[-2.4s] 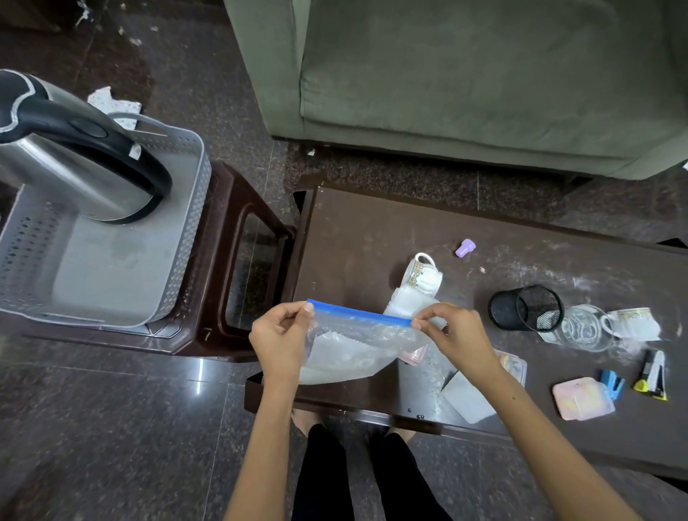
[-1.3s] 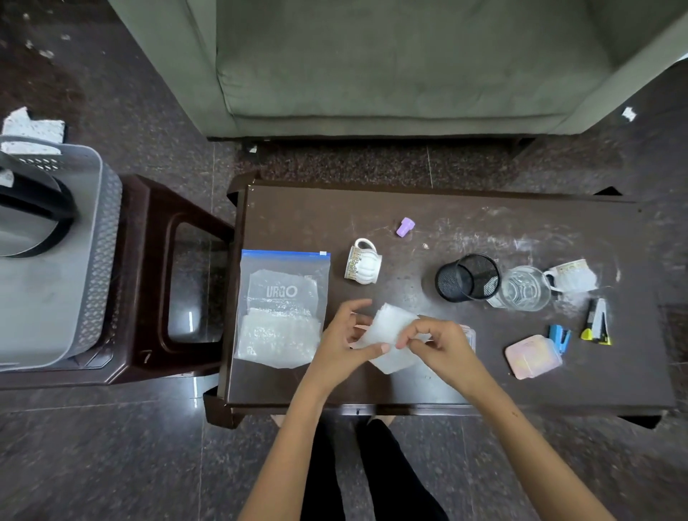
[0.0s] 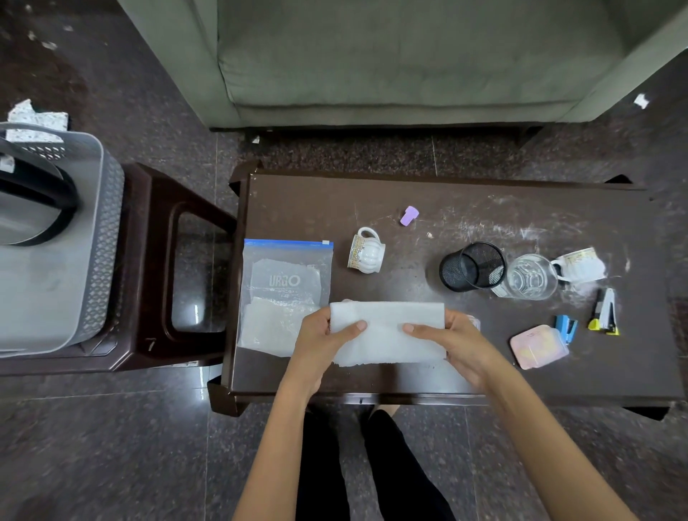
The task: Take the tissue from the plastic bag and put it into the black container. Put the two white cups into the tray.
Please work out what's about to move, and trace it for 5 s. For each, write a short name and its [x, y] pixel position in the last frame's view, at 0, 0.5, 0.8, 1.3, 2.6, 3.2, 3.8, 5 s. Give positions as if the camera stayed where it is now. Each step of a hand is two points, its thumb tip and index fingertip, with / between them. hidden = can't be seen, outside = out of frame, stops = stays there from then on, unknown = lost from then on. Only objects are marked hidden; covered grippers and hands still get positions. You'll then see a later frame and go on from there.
white tissue: [387, 332] [395, 327] [444, 310] [499, 271] stops
white cup with gold pattern: [367, 254] [367, 254] [367, 254] [367, 254] [367, 254] [367, 254] [361, 247] [578, 282]
left hand: [366, 322]/[364, 308] [354, 321]/[362, 321] [395, 302]/[410, 295] [449, 285]/[468, 281] [436, 304]/[453, 297] [374, 311]/[388, 306] [320, 288]/[333, 282] [578, 273]/[578, 267]
right hand: [403, 331]/[403, 318] [414, 334]/[406, 326] [473, 315]/[465, 312] [532, 268]/[511, 260] [522, 268]/[525, 254] [418, 304]/[416, 291] [354, 240]/[374, 251] [594, 270]/[609, 252]

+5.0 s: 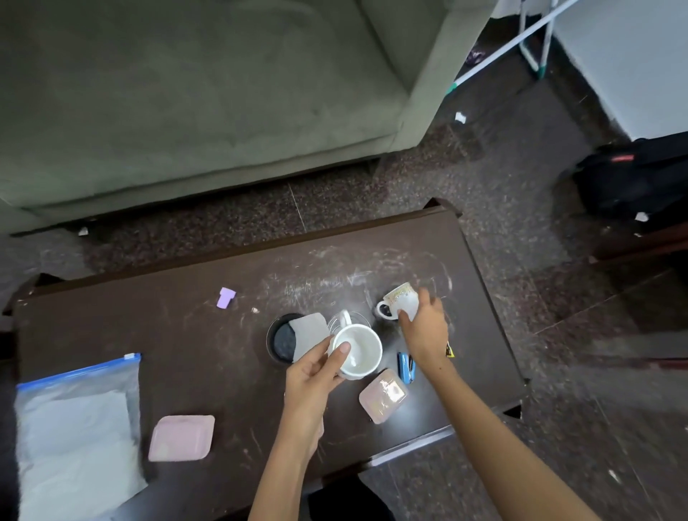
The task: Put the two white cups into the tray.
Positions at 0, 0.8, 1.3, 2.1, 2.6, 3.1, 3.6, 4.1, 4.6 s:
white cup with gold pattern: [356, 350] [351, 360] [350, 374] outside outside outside outside outside outside
white cup with gold pattern: [402, 302] [390, 305] [401, 308] [8, 518] outside outside outside outside outside
left hand: [346, 347]/[351, 335] [340, 355]/[345, 343] [340, 372]/[346, 358] outside outside outside outside outside outside
right hand: [403, 311]/[413, 288] [381, 317]/[397, 306] [415, 311]/[406, 295] outside outside outside outside outside outside

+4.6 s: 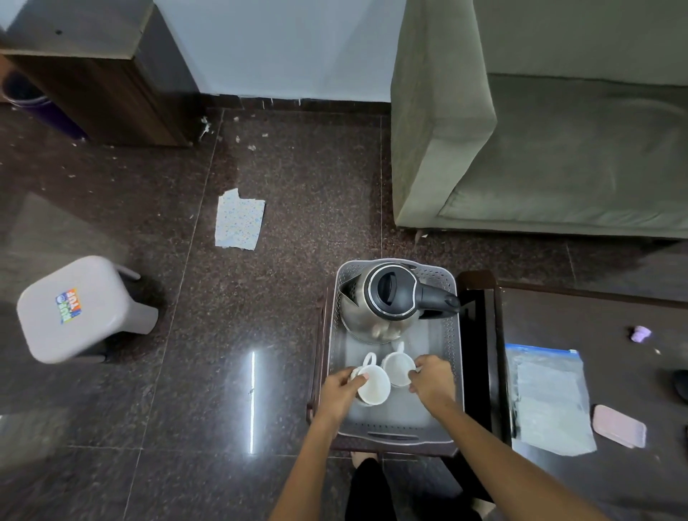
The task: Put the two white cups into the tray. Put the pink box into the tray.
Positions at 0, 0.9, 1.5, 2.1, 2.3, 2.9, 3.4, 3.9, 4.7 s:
clear zip bag with blue seal: [549, 399] [549, 399] [549, 399] [549, 399] [549, 399] [549, 399] [544, 398] [538, 407] [568, 418]
white cup with gold pattern: [372, 385] [366, 372] [363, 369] stops
left hand: [368, 376]/[370, 374] [376, 388]/[357, 352] [382, 387]/[356, 359] [379, 389]/[359, 357] [428, 396]/[420, 373] [565, 428]/[559, 418] [560, 426]/[557, 418] [542, 419]/[540, 412] [549, 426]/[546, 405]
right hand: [415, 377]/[413, 372] [421, 379]/[420, 373] [414, 373]/[407, 372] [419, 371]/[419, 370] [473, 380]/[466, 385] [590, 416]/[580, 410] [578, 405]/[571, 399] [576, 404]/[573, 402] [607, 449]/[590, 414]

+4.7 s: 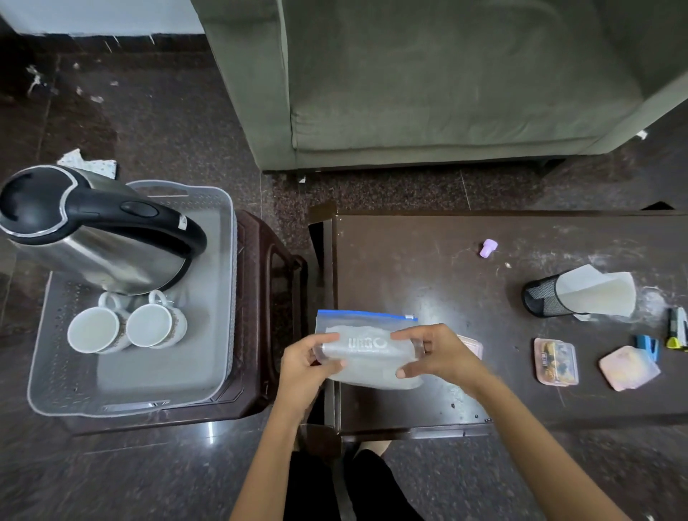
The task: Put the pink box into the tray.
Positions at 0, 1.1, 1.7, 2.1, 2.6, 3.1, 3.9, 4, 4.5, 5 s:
clear zip bag with blue seal: [367, 349] [329, 300] [208, 244] [210, 242] [215, 245] [218, 241] [218, 253] stops
small pink-lidded box: [471, 347] [471, 347] [471, 347] [471, 347] [471, 347] [471, 347] [471, 347] [471, 347] [455, 352] [522, 346]
left hand: [343, 362]/[341, 338] [282, 324]/[271, 289] [216, 288]/[201, 262] [203, 293]/[209, 275] [210, 292]/[221, 274] [218, 279]/[221, 253] [288, 279]/[286, 255] [332, 298]/[331, 275] [468, 353]/[472, 328] [520, 346]/[502, 313]
right hand: [398, 378]/[392, 341] [323, 297]/[324, 275] [209, 228]/[223, 233] [210, 200]/[221, 204] [222, 201]/[234, 198] [219, 193]/[231, 195] [315, 226]/[313, 235] [371, 259]/[368, 270] [457, 360]/[458, 333] [546, 325]/[530, 337]

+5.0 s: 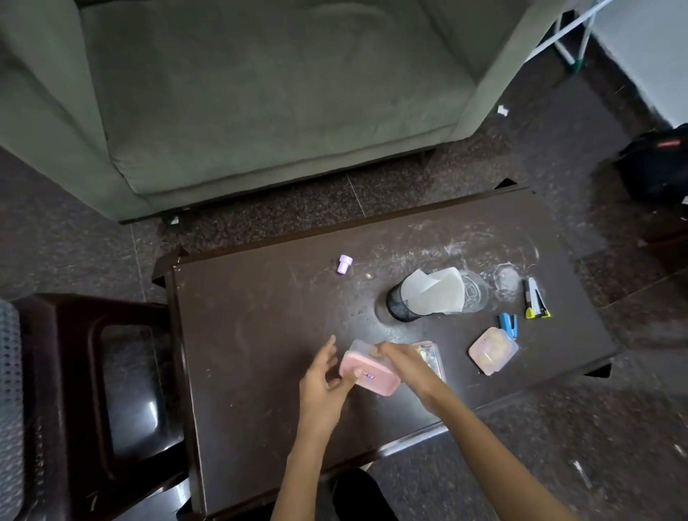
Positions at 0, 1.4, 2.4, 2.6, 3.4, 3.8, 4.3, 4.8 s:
small pink-lidded box: [370, 368] [191, 384] outside outside outside outside stops
small pink-lidded box: [429, 360] [283, 367] outside outside outside outside outside outside
left hand: [359, 374]/[341, 340] [177, 381]/[182, 377] outside outside outside outside outside outside
right hand: [374, 348]/[368, 361] [268, 366]/[280, 355] outside outside outside outside outside outside

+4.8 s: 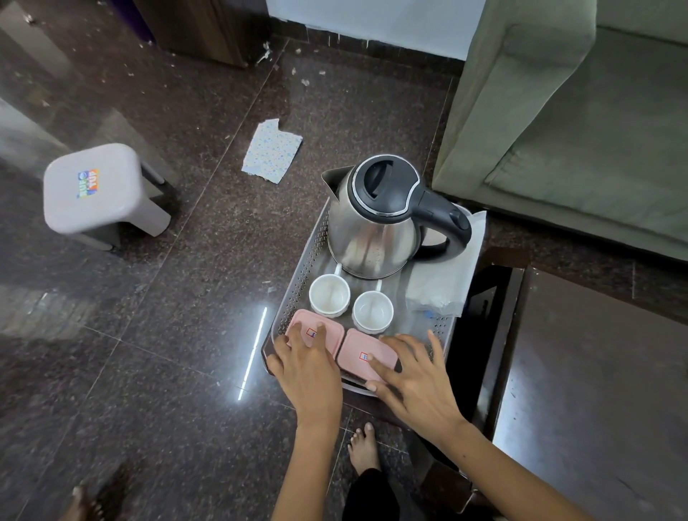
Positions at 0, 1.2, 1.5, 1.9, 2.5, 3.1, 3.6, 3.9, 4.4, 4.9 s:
small pink-lidded box: [317, 333] [306, 330] [290, 329] stops
small pink-lidded box: [367, 356] [370, 358] [386, 361] hidden hidden hidden hidden hidden hidden hidden
small purple bottle: outside outside outside outside outside outside outside outside outside [673, 418]
left hand: [318, 360]/[319, 336] [338, 345]/[335, 327] [478, 361]/[482, 346] outside outside outside outside outside outside outside/[687, 438]
right hand: [372, 377]/[374, 358] [378, 370]/[376, 352] [501, 388]/[491, 374] outside outside outside outside outside outside outside/[687, 421]

